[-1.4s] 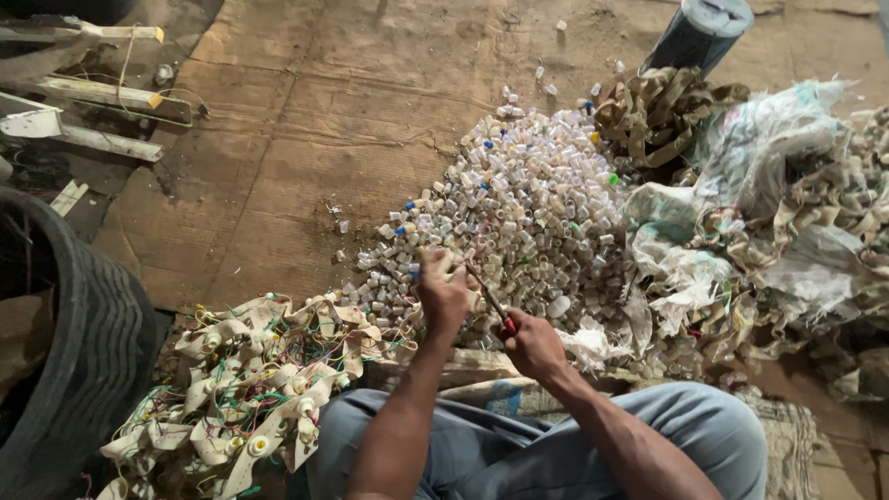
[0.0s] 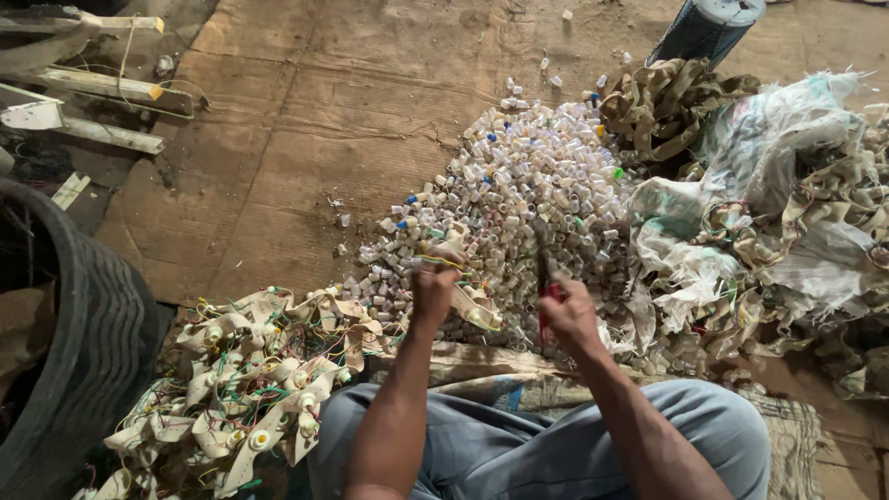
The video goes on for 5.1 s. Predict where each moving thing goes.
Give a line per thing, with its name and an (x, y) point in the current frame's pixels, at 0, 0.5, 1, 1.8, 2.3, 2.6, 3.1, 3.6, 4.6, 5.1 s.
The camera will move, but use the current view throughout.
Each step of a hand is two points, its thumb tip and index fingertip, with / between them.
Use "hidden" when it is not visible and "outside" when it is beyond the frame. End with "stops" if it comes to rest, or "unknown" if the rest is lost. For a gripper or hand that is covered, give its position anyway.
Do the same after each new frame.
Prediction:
red-handled pliers: (546, 278) (561, 262) (562, 253) (533, 253) (509, 275) (493, 301) (488, 299) (498, 303) (517, 285) (546, 331)
beige fabric strip with colored wires: (467, 289) (499, 269) (504, 296) (496, 306) (474, 304) (466, 298) (463, 298) (466, 298) (467, 292) (479, 290)
left hand: (456, 271)/(461, 262) (484, 283)/(495, 268) (484, 276)/(492, 268) (500, 289)/(501, 282) (463, 270)/(456, 265) (453, 263)/(446, 259) (457, 265)/(449, 259) (454, 277)/(447, 264) (425, 250)/(437, 239) (470, 268)/(477, 255)
right hand: (543, 301)/(540, 282) (540, 281)/(551, 248) (530, 275)/(549, 238) (521, 284)/(535, 239) (516, 300)/(517, 263) (505, 338)/(496, 295) (503, 341)/(493, 296) (509, 328)/(498, 298) (515, 301)/(516, 305) (480, 332)/(490, 284)

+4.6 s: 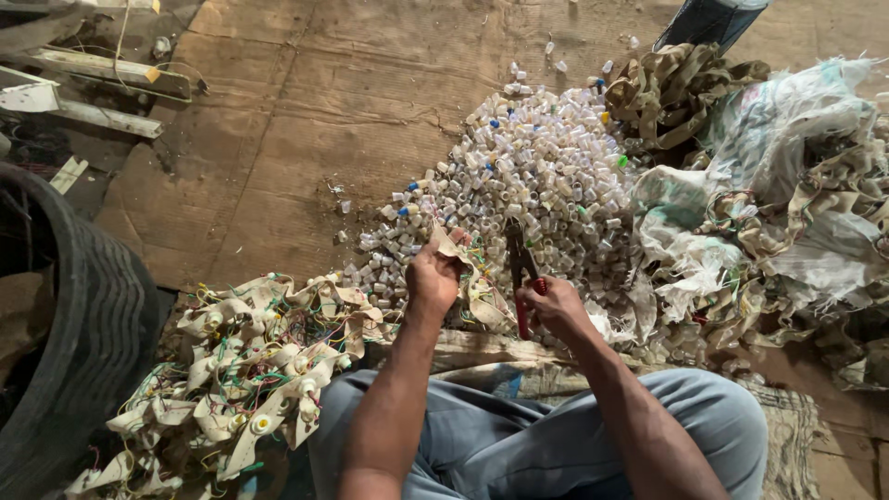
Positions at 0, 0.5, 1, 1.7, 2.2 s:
red-handled pliers: (524, 274) (552, 319) stops
beige fabric strip with colored wires: (474, 281) (486, 279) (535, 285) (447, 278) (262, 367)
left hand: (432, 239)/(444, 227) (478, 257)/(485, 244) (471, 281)/(464, 255) (456, 304)/(442, 272) (230, 316)/(152, 284)
right hand: (522, 291)/(523, 294) (486, 321)/(497, 273) (568, 267)/(553, 246) (470, 320)/(459, 282) (480, 298)/(461, 275)

